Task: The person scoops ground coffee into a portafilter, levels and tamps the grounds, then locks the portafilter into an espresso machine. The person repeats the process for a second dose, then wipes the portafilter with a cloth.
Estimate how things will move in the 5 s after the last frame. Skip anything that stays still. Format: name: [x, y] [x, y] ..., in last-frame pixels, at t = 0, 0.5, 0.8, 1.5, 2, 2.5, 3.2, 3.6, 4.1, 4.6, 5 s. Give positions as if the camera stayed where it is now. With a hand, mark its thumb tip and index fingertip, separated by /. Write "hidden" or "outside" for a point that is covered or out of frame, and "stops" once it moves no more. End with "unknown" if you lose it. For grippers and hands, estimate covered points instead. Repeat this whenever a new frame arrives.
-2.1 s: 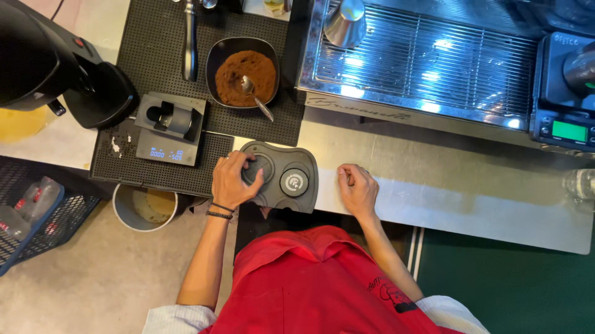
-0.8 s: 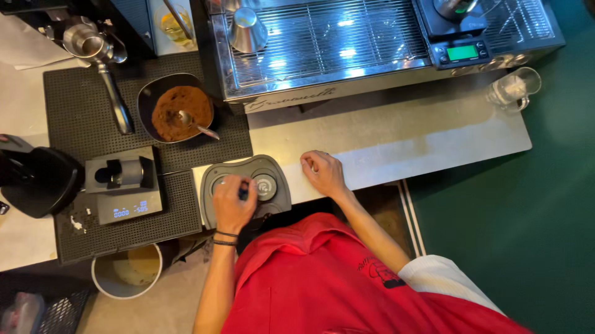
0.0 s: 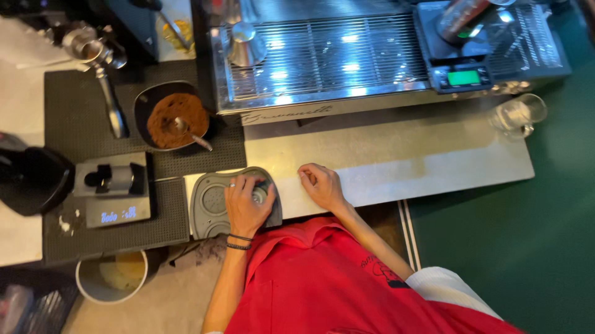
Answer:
left hand: [269, 187]/[262, 183] [221, 197]/[212, 192] [220, 200]/[213, 195] [210, 193]/[205, 194] [212, 194]/[207, 194] [212, 194]/[207, 196] [217, 198]/[212, 198] [216, 196]/[211, 196] [211, 194]/[203, 186] stops

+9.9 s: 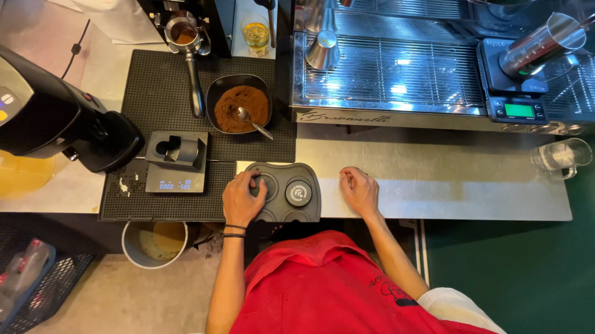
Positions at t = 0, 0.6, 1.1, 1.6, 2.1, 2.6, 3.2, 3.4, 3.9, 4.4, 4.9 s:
right hand: [344, 176]/[342, 175] [345, 174]/[344, 174] [345, 174]/[344, 174] [345, 175]/[344, 174] [347, 173]/[345, 174] [346, 175]/[344, 175] [343, 176]/[342, 176] [343, 176]/[342, 176] [343, 176]/[342, 177] [338, 171]/[338, 171] [333, 169]/[333, 168]

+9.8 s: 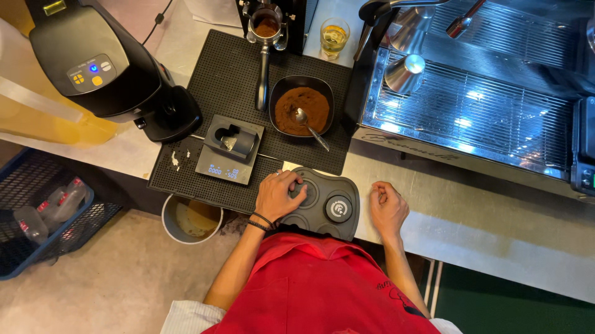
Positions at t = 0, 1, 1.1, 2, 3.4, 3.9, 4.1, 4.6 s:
steel portafilter with black handle: [265, 52] [265, 52] [265, 52] [265, 52] [264, 51] [261, 97] [255, 135] [249, 145]
left hand: [307, 187]/[299, 186] [305, 189]/[300, 187] [304, 189]/[299, 187] [305, 189]/[298, 186] [299, 184]/[293, 180] [303, 185]/[293, 180] [302, 191]/[294, 185] [271, 206]/[266, 206]
right hand: [376, 189]/[375, 189] [375, 191]/[375, 190] [375, 191]/[374, 190] [376, 190]/[375, 189] [259, 62]/[257, 64] [269, 109]/[263, 111] [266, 141]/[259, 141] [259, 147]/[260, 148]

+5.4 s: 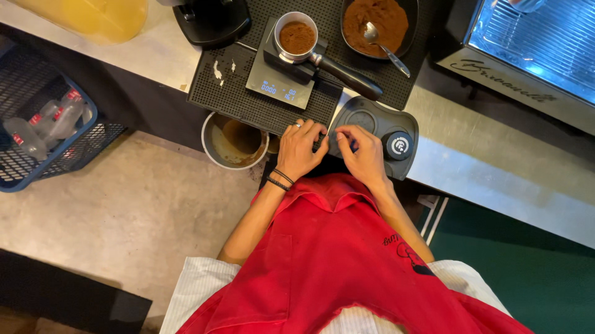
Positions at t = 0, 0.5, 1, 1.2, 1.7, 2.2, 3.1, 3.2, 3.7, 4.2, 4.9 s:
metal spoon: [385, 49] [385, 49] [385, 49] [385, 49] [385, 49] [385, 49] [385, 49] [386, 52] [396, 16] [402, 22] [395, 24]
left hand: [328, 137]/[324, 136] [329, 138]/[326, 135] [333, 138]/[331, 137] [364, 141]/[360, 143] [498, 174]/[490, 178] [544, 169]/[536, 173] [316, 140]/[315, 142] [301, 138]/[299, 138] [293, 131]/[292, 128] stops
right hand: [339, 134]/[335, 132] [343, 136]/[339, 133] [367, 144]/[364, 142] [427, 148]/[425, 145] outside unknown

